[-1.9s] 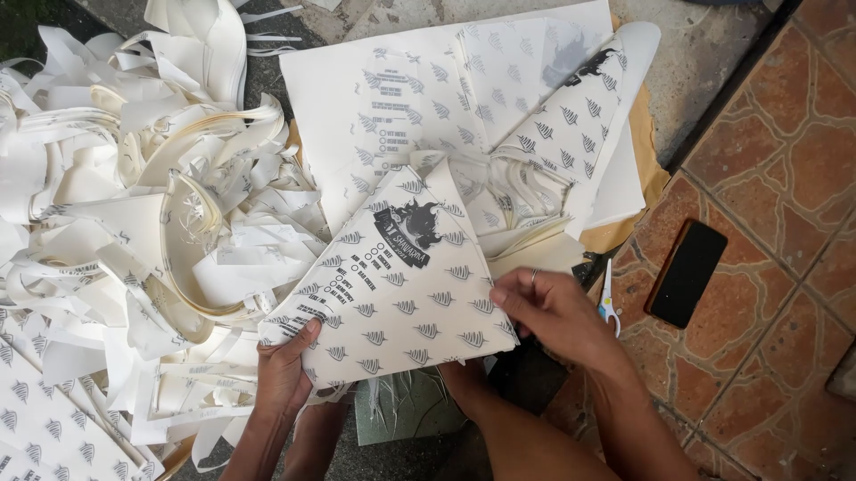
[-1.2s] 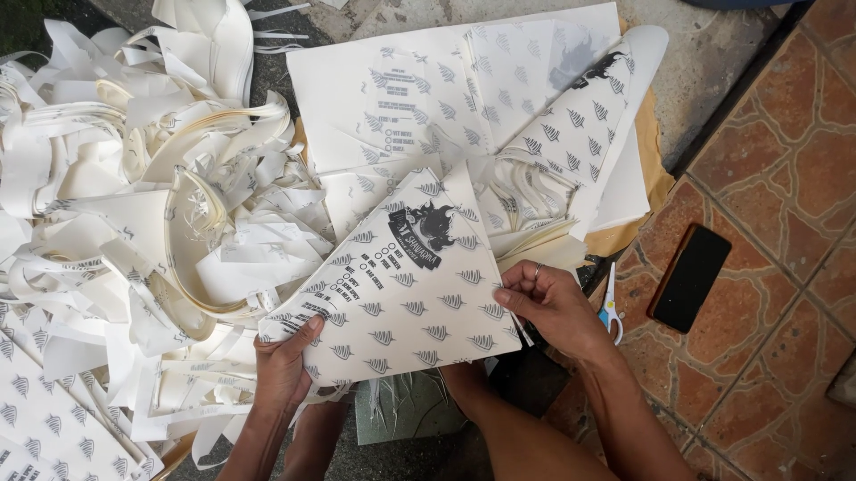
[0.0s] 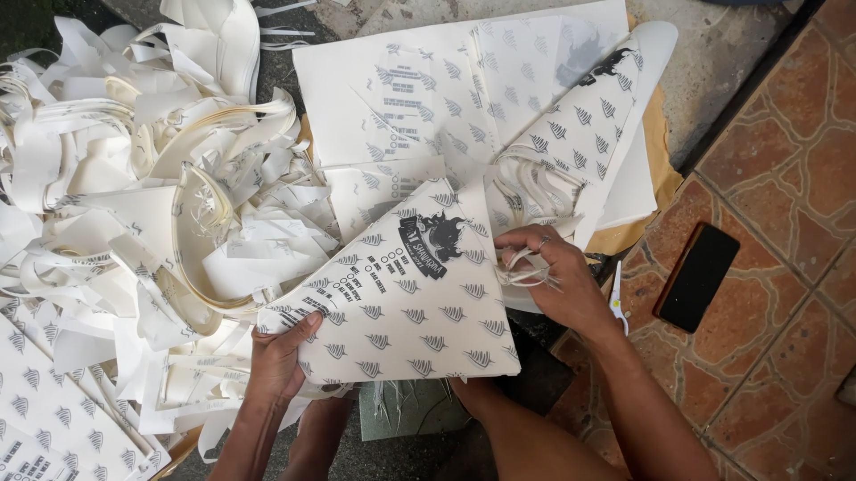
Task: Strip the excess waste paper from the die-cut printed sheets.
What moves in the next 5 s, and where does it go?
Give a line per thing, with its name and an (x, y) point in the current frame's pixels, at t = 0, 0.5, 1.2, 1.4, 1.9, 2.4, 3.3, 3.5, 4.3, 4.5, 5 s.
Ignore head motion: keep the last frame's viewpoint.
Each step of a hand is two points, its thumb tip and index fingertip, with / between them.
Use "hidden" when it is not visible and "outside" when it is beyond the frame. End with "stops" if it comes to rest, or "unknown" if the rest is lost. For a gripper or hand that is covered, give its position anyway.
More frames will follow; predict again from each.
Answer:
tapered stack of printed die-cut sheets: (405, 297) (410, 298) (415, 325) (415, 328) (408, 310) (378, 278) (389, 274) (381, 271) (409, 132) (406, 126) (424, 137)
left hand: (319, 317)/(313, 297) (324, 317)/(318, 291) (328, 322)/(326, 308) (329, 325)/(330, 315) (324, 325)/(315, 294) (287, 300)/(279, 273) (304, 288)/(295, 262) (296, 287)/(287, 260) (294, 182)/(281, 163) (324, 164)/(323, 164) (330, 145)/(307, 131)
right hand: (506, 267)/(495, 244) (500, 263)/(508, 266) (495, 255)/(499, 236) (494, 248)/(494, 236) (489, 225)/(496, 224) (475, 273)/(476, 257) (493, 262)/(489, 250) (499, 255)/(487, 249) (523, 148)/(545, 122) (488, 158)/(510, 130) (490, 157)/(515, 124)

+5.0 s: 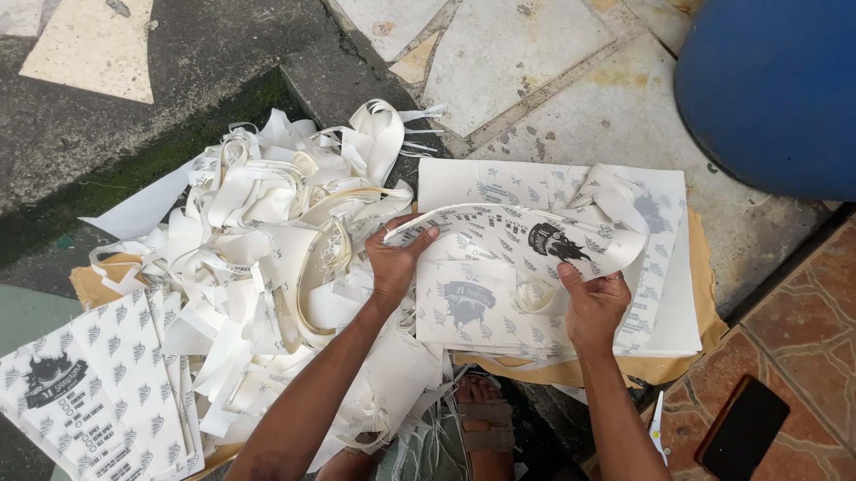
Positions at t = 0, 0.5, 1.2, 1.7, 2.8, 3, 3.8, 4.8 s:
tapered stack of printed die-cut sheets: (511, 238) (513, 238) (513, 276) (530, 271) (508, 260) (502, 266) (402, 289) (421, 314)
blue and white scissors: (658, 430) (658, 430) (658, 430) (658, 430) (658, 430) (658, 430) (658, 430) (649, 446)
left hand: (438, 228)/(424, 214) (443, 237)/(432, 227) (428, 267)/(426, 262) (441, 263)/(438, 271) (452, 274)/(441, 269) (454, 271)/(445, 267) (359, 308)/(344, 295) (365, 328)/(355, 324)
right hand: (560, 265)/(585, 244) (559, 273)/(580, 255) (572, 283)/(587, 265) (584, 280)/(604, 258) (547, 297)/(583, 262) (548, 291)/(573, 267) (637, 352)/(640, 350) (651, 465)/(647, 459)

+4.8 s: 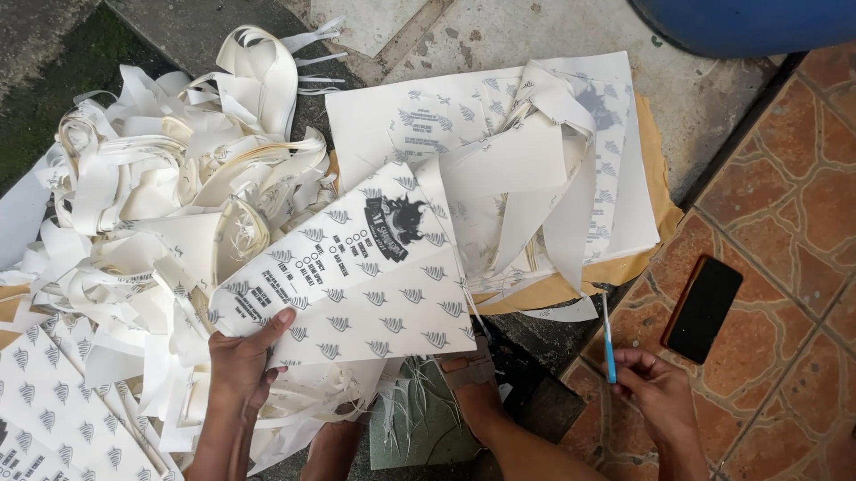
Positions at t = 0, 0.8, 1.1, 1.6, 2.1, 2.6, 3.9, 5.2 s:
tapered stack of printed die-cut sheets: (354, 278) (365, 294) (362, 292) (383, 315) (374, 316) (373, 320) (380, 324) (384, 331)
blue and white scissors: (609, 347) (506, 327) (507, 332) (502, 321) (498, 323) (496, 326) (495, 327) (498, 334)
left hand: (292, 310)/(281, 307) (293, 330)/(276, 316) (293, 331)/(276, 322) (312, 341)/(299, 337) (309, 346)/(296, 335) (309, 348)/(294, 338) (318, 353)/(306, 345) (317, 359)/(307, 350)
right hand: (612, 365)/(608, 360) (512, 348)/(504, 347) (515, 355)/(508, 355) (500, 334)/(495, 329) (495, 336)/(490, 324) (496, 335)/(490, 333) (495, 326)/(483, 324) (496, 326)/(487, 321)

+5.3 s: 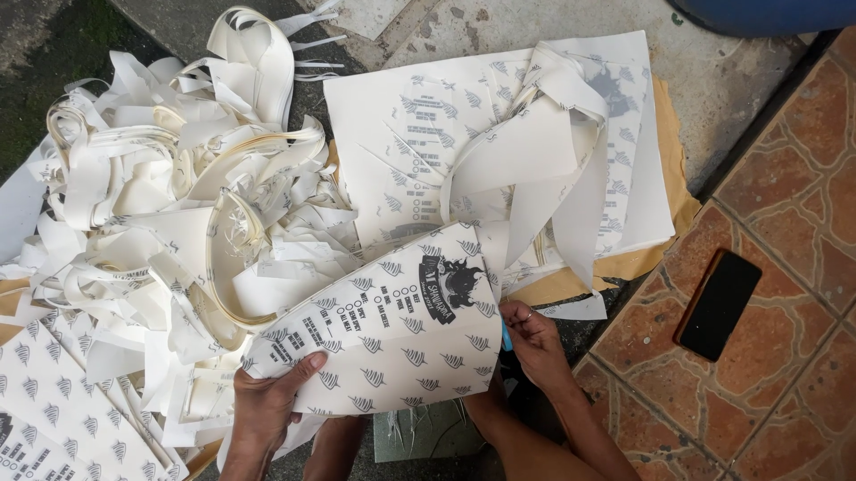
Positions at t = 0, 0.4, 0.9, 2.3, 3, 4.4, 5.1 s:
tapered stack of printed die-cut sheets: (388, 329) (395, 335) (394, 339) (394, 346) (382, 348) (95, 300) (63, 398)
blue and white scissors: (504, 334) (511, 334) hidden (502, 319) (512, 295) (665, 318) (618, 345)
left hand: (320, 356)/(309, 349) (324, 365)/(313, 346) (327, 366)/(318, 351) (329, 367)/(318, 353) (315, 367)/(307, 348) (98, 358)/(126, 343) (267, 346)/(275, 344)
right hand: (502, 323)/(493, 319) (502, 321)/(491, 311) (502, 320)/(491, 315) (501, 324)/(490, 318) (507, 308)/(509, 318) (652, 329)/(654, 324) (601, 267)/(629, 254)

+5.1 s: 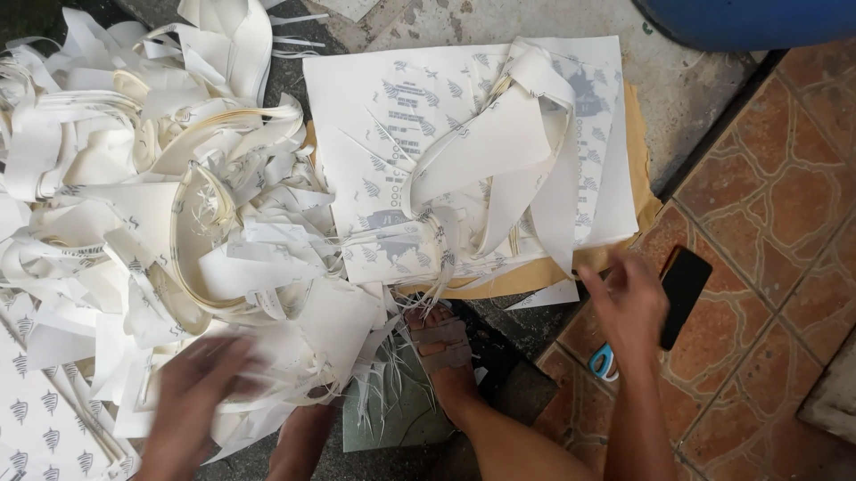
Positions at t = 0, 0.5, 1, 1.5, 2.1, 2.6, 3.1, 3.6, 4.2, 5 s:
batch of printed sheets with loose waste borders: (522, 154) (503, 163) (482, 169) (510, 164) (514, 162) (454, 145) (372, 161) (377, 191) (383, 213) (384, 213)
left hand: (247, 344)/(254, 342) (512, 50)/(459, 56) (482, 100)/(461, 77) (516, 92)/(518, 83) (482, 129)/(477, 107) (402, 127)/(389, 112) (284, 178)/(272, 172) (290, 244)/(274, 232) (296, 248)/(282, 236) (303, 229)/(292, 219)
right hand: (582, 270)/(608, 259) (498, 165)/(534, 124) (476, 219)/(461, 213) (572, 163)/(615, 129) (548, 117)/(557, 77) (597, 100)/(644, 59) (509, 231)/(478, 245) (488, 246)/(487, 235) (459, 268)/(473, 275) (387, 150)/(395, 110)

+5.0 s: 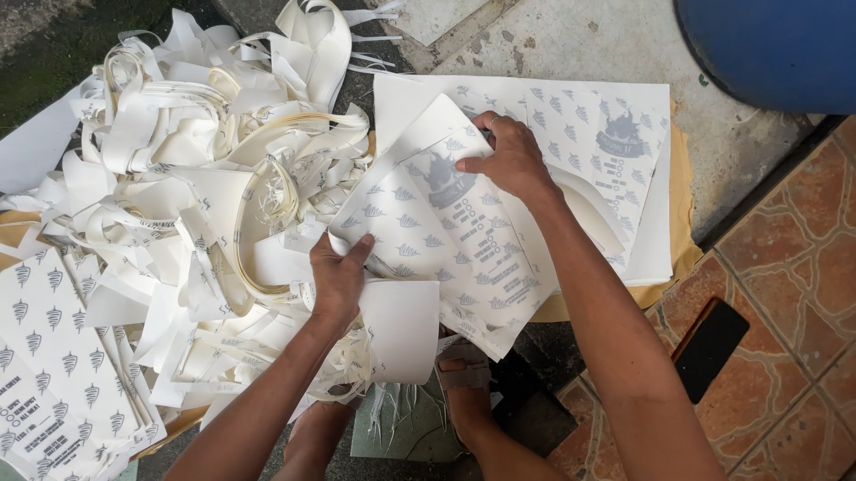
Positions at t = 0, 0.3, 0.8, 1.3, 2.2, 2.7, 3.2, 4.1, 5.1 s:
batch of printed sheets with loose waste borders: (448, 227) (457, 246) (490, 291) (539, 211) (576, 192) (462, 225) (463, 224) (446, 259) (466, 216)
left hand: (376, 232)/(366, 221) (380, 244)/(375, 232) (396, 255)/(390, 257) (438, 184)/(428, 168) (446, 176)/(434, 139) (399, 188)/(389, 164) (395, 182)/(384, 159) (392, 189)/(383, 166) (482, 264)/(490, 238)
right hand: (460, 169)/(472, 133) (497, 196)/(502, 188) (572, 349)/(580, 321) (668, 170)/(674, 157) (744, 115)/(763, 62) (535, 207)/(538, 195) (529, 225)/(532, 218) (497, 291)/(509, 282) (527, 242)/(537, 228)

